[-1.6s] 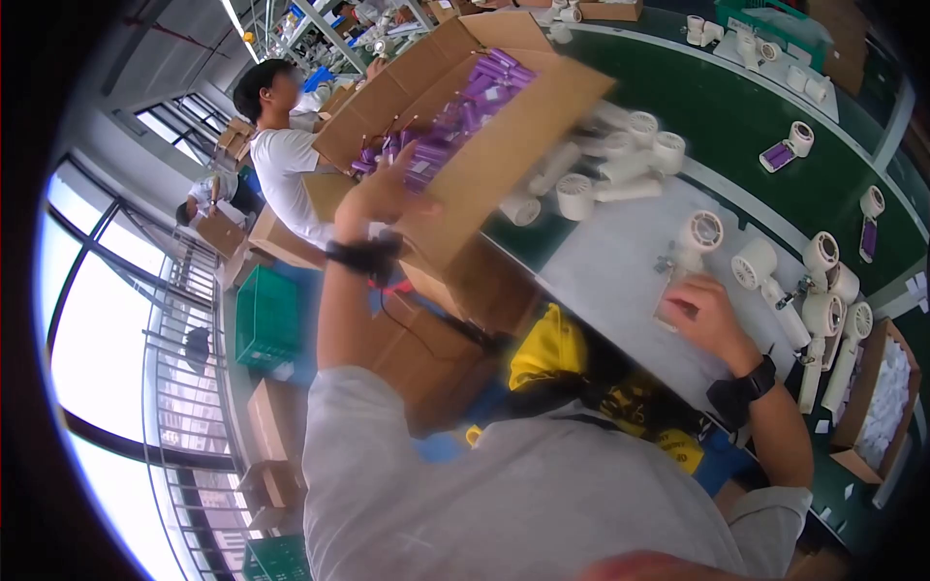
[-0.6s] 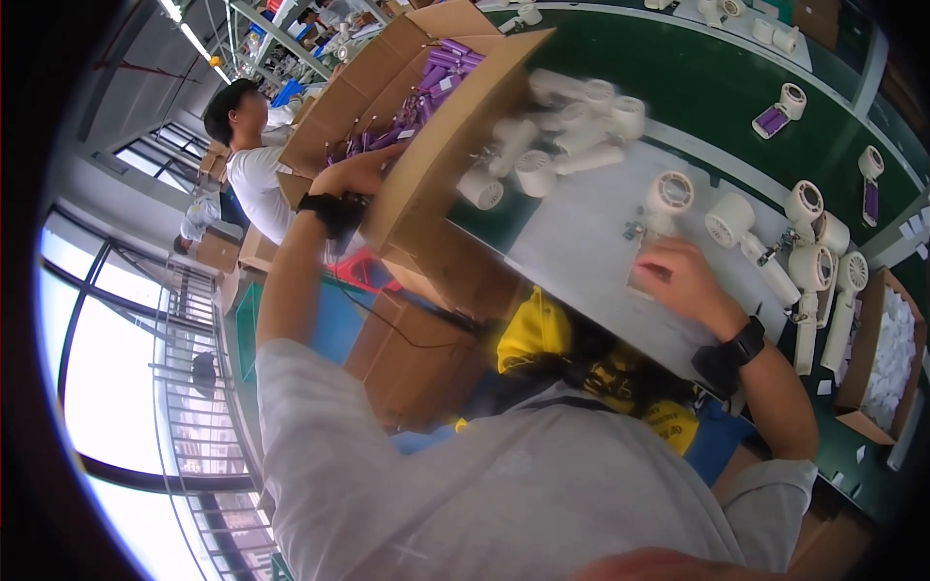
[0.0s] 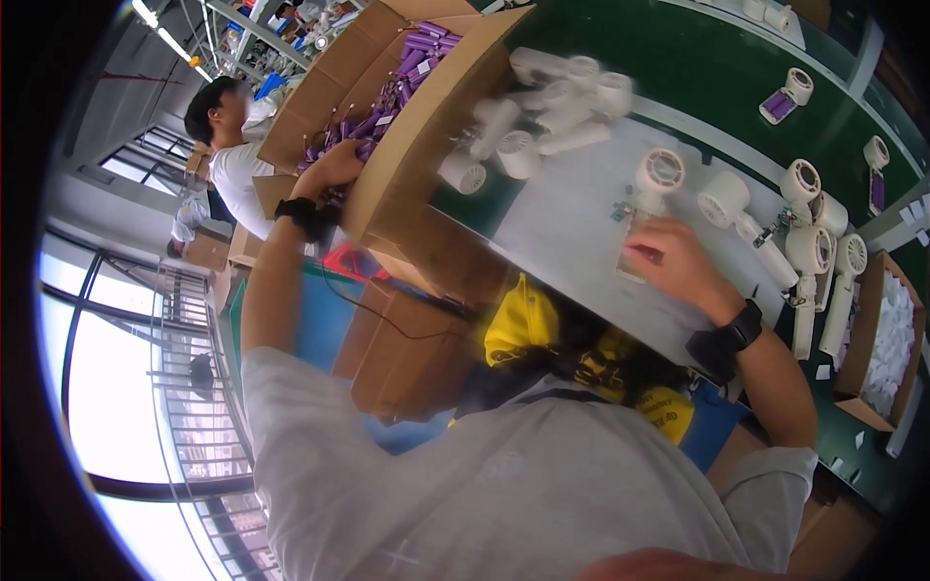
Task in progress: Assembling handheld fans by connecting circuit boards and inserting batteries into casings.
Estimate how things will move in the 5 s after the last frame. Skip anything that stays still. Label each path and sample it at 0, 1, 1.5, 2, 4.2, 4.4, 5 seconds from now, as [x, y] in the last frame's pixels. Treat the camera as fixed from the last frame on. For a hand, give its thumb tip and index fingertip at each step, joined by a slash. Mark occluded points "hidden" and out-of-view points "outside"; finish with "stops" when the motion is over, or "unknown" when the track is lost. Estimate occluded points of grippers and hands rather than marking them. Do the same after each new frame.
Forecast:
bunch of purple battery packs: hidden hidden hidden hidden [352, 137] [349, 127] [285, 92]
left hand: [377, 171]/[377, 149] [378, 139]/[382, 132] [377, 141]/[380, 139] [373, 136]/[367, 132] [381, 143]/[378, 128] [369, 132]/[360, 117] [288, 66]/[299, 62]

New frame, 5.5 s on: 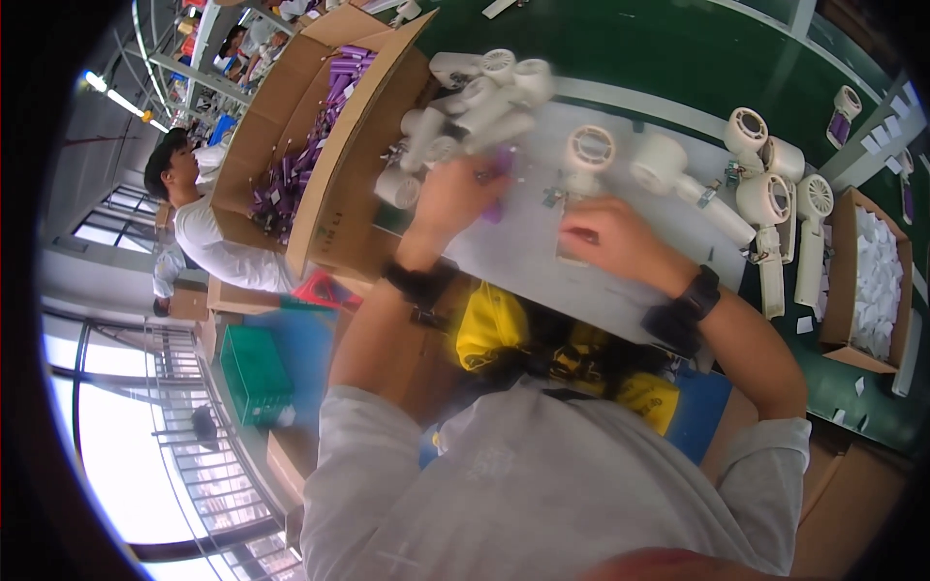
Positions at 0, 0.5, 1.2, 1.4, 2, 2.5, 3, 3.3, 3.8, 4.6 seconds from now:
bunch of purple battery packs: [496, 182] [535, 170] [502, 183] stops
bunch of purple battery packs: hidden hidden hidden hidden [364, 82] [360, 77] [367, 76] [360, 78] [348, 81] [342, 81]
left hand: [512, 187]/[497, 170] [528, 185]/[513, 151] [328, 67]/[329, 43] [354, 78]/[348, 57] [374, 67]/[343, 61] [374, 66]/[347, 63] [379, 61]/[356, 56] [373, 70]/[350, 63] [352, 73]/[344, 64] [350, 74]/[345, 63]
right hand: [568, 238]/[571, 235] [579, 240]/[581, 237] [581, 244]/[583, 240] [589, 259]/[592, 256] [592, 275]/[593, 270] [590, 281]/[591, 274] [600, 280]/[601, 273] [598, 281]/[599, 273] [592, 281]/[593, 273] [600, 278]/[599, 269]

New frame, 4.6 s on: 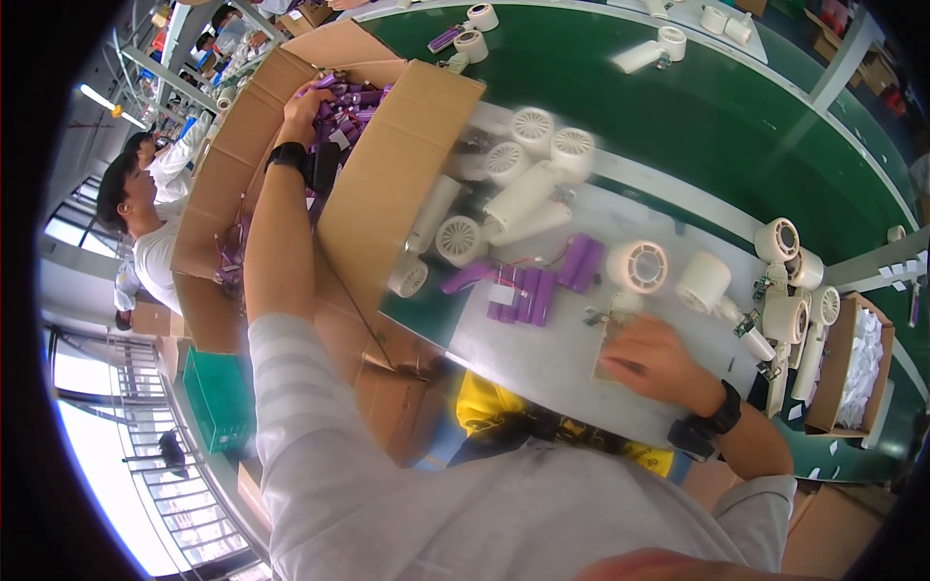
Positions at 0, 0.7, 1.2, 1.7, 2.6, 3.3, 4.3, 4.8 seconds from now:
bunch of purple battery packs: [323, 102] [281, 95] [363, 80] [513, 220] [525, 244] [515, 252] stops
purple battery pack: hidden hidden hidden hidden hidden [391, 248] [564, 395] [572, 389]
white fan casing: [651, 51] [651, 51] [651, 51] [651, 51] [651, 51] [651, 51] [772, 107] [695, 43]
left hand: [333, 94]/[327, 80] [270, 75]/[265, 66] [355, 49]/[360, 7] [507, 215]/[523, 172] [496, 233]/[525, 202] [423, 214]/[422, 209] [584, 416]/[594, 410] [594, 408]/[604, 402]
right hand: [607, 365]/[608, 358] [603, 360]/[605, 355] [600, 330]/[602, 325] [641, 422]/[648, 404] [633, 441]/[670, 383] [631, 442]/[670, 376] [748, 105]/[777, 117] [712, 57]/[710, 59]

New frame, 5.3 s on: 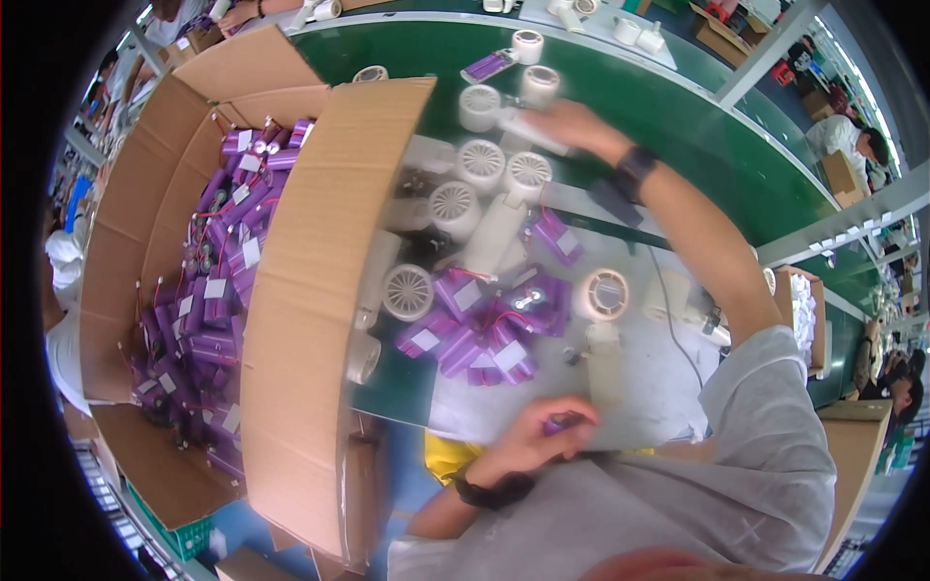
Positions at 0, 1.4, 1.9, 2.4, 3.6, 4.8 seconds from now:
purple battery pack: [561, 424] [578, 459] [572, 467] [551, 477] hidden [581, 444]
white fan casing: hidden [351, 27] [351, 27] [351, 27] [315, 60] hidden
left hand: [588, 431]/[593, 429] [588, 480]/[614, 465] [584, 477]/[608, 476] [558, 484]/[583, 485] [623, 491]/[643, 495] [607, 418]/[615, 437]

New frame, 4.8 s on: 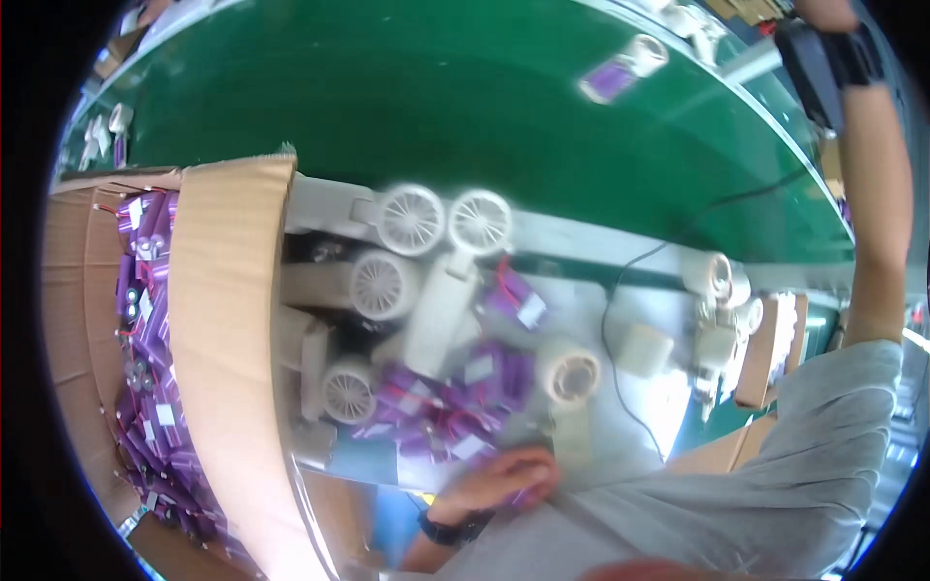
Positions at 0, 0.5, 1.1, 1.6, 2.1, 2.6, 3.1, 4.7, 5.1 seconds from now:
purple battery pack: [520, 494] [490, 428] [509, 451] [522, 447] [500, 429] [535, 443] [546, 443] [602, 379] [618, 373]
left hand: [545, 478]/[554, 486] [511, 413]/[519, 408] [515, 450]/[527, 424] [511, 449]/[512, 425] [495, 444]/[495, 401] [537, 454]/[534, 413] [541, 460]/[544, 416] [526, 390]/[534, 369] [565, 395]/[558, 379]

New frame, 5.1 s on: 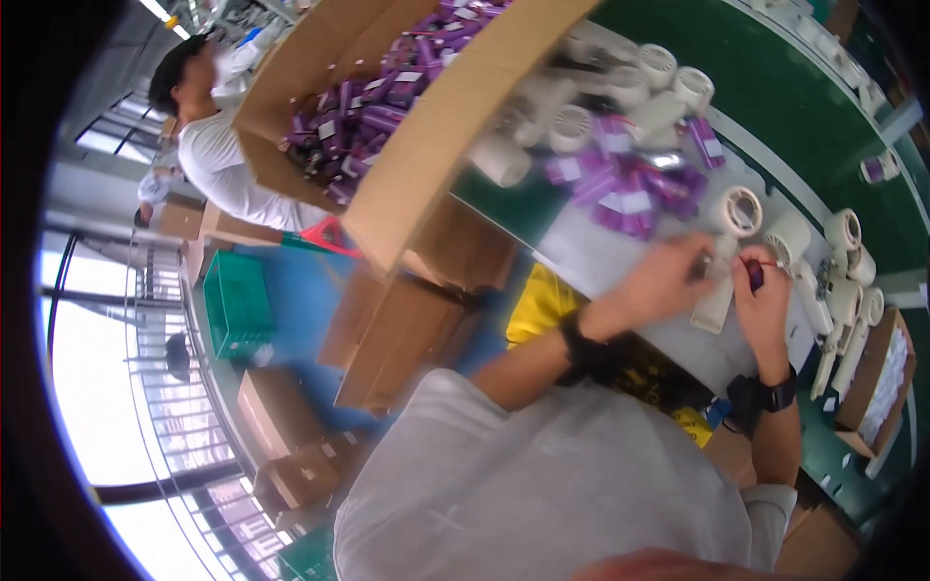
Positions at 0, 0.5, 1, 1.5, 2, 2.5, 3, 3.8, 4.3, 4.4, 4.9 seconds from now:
purple battery pack: [754, 273] [711, 282] [704, 278] [716, 279] [703, 289] [689, 299] [697, 298] [709, 297] hidden hidden hidden
left hand: [704, 276]/[706, 251] [650, 266]/[671, 256] [656, 270]/[666, 249] [653, 262]/[659, 241] [656, 278]/[662, 253] [669, 279]/[674, 265] [664, 273]/[662, 266] [657, 286]/[673, 254] [652, 285]/[662, 249] stops
right hand: [731, 258]/[736, 251] [692, 271]/[704, 261] [687, 268]/[701, 249] [696, 260]/[705, 249] [692, 273]/[691, 263] [671, 287]/[680, 281] stops

